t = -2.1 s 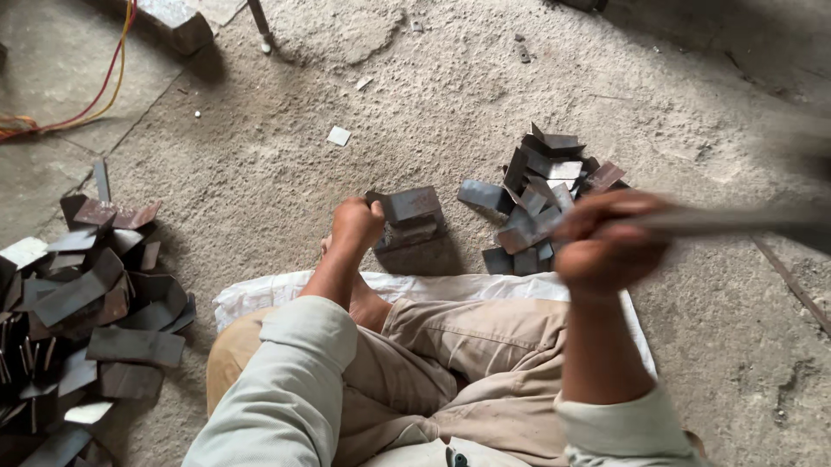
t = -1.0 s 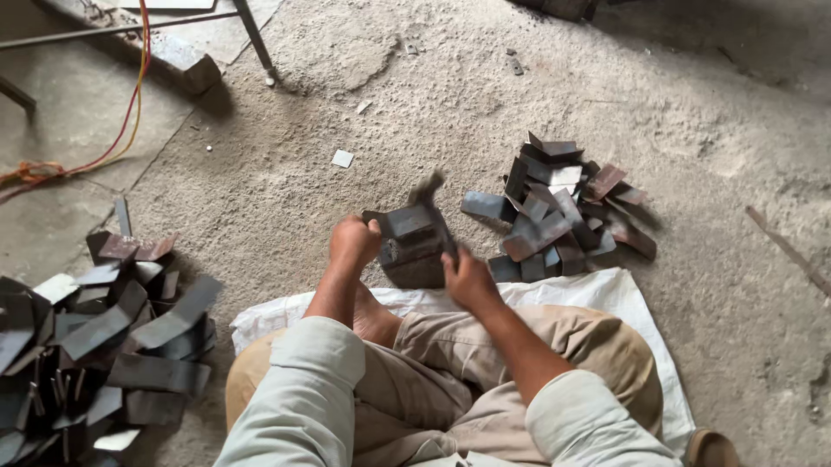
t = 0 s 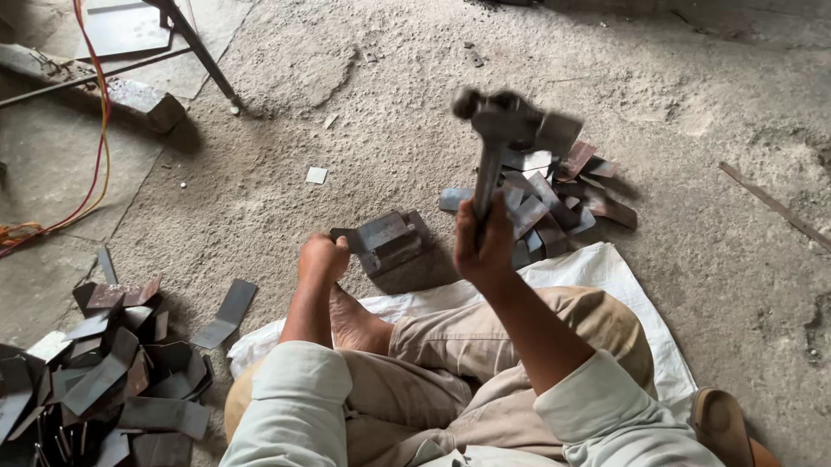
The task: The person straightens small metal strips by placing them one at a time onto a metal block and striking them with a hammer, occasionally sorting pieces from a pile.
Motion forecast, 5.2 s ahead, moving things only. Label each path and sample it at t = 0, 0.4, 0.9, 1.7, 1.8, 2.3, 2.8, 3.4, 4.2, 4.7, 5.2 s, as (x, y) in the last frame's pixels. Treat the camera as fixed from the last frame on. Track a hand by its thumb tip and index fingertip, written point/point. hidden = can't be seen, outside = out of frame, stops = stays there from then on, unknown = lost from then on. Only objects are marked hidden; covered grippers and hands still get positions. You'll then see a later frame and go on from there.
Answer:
ball-peen hammer: (493, 153) (428, 219) (423, 289) (431, 294) (431, 295) (425, 298) (426, 289) (463, 180) (418, 160) (399, 228) (507, 203)
bent blue-gray metal strip: (370, 235) (367, 234) (432, 173) (433, 196) stops
bent dark gray metal strip: (226, 315) (226, 315) (226, 315) (226, 315) (226, 315) (233, 311) (314, 212) (372, 232) (372, 229) (367, 233) (375, 232)
left hand: (342, 237)/(332, 244) (338, 237)/(335, 248) (388, 236)/(386, 246) (212, 319)/(180, 335) (215, 321)/(181, 337) (232, 332)/(208, 340) (284, 225)/(283, 235) (355, 231)/(346, 250) (351, 233)/(341, 240) stops
right hand: (464, 215)/(470, 215) (432, 260)/(440, 264) (415, 306)/(424, 313) (429, 314)/(443, 320) (428, 313)/(440, 318) (418, 312)/(428, 320) (417, 300)/(427, 309) (446, 244)/(453, 237) (426, 223)/(429, 217) (419, 253)/(422, 247) (452, 230)/(455, 231)

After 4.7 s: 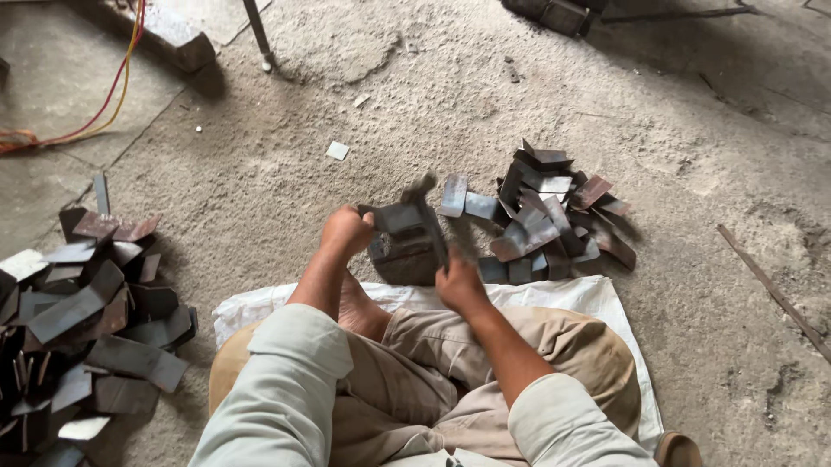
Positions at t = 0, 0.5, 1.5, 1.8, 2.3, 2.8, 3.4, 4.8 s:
ball-peen hammer: (430, 221) (543, 221) (479, 204) (458, 277) (444, 310) (441, 283) (442, 292) (640, 179)
bent dark gray metal strip: (391, 218) (399, 219) (398, 222) (451, 170) hidden hidden (513, 149) (513, 149)
bent gray metal strip: (136, 361) (136, 361) (136, 361) (136, 361) (136, 361) (136, 361) (230, 256) (404, 213)
left hand: (371, 216)/(357, 221) (371, 216)/(358, 223) (360, 213)/(359, 224) (402, 213)/(406, 223) (335, 240)/(327, 229) (136, 347)/(113, 362) (222, 250)/(213, 249) (381, 210)/(370, 216)
right hand: (443, 249)/(448, 244) (481, 234)/(484, 237) (465, 260)/(470, 257) (443, 301)/(450, 308) (439, 321)/(440, 328) (441, 303)/(454, 310) (437, 308)/(448, 315) (541, 239)/(554, 221)

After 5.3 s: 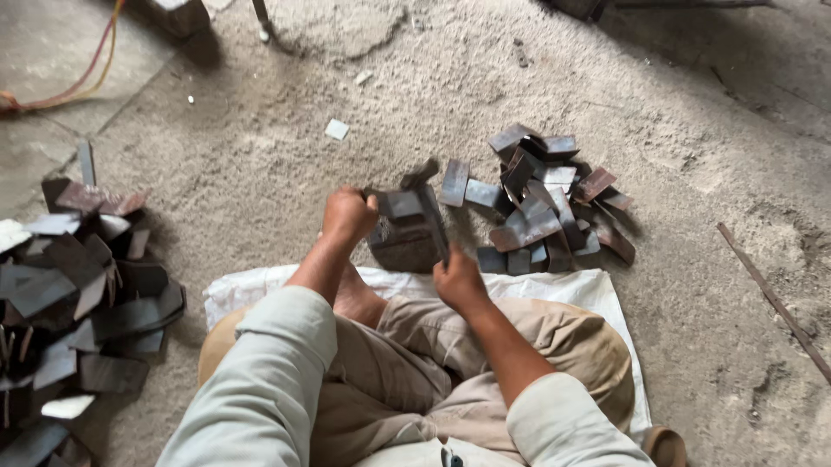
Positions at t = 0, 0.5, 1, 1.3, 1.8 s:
ball-peen hammer: (431, 210) (508, 195) (655, 167) (447, 196) (474, 204)
right hand: (440, 247)/(447, 238) (465, 240)/(475, 228) (528, 210)/(537, 205) (459, 244)/(466, 230) (472, 242)/(476, 234)

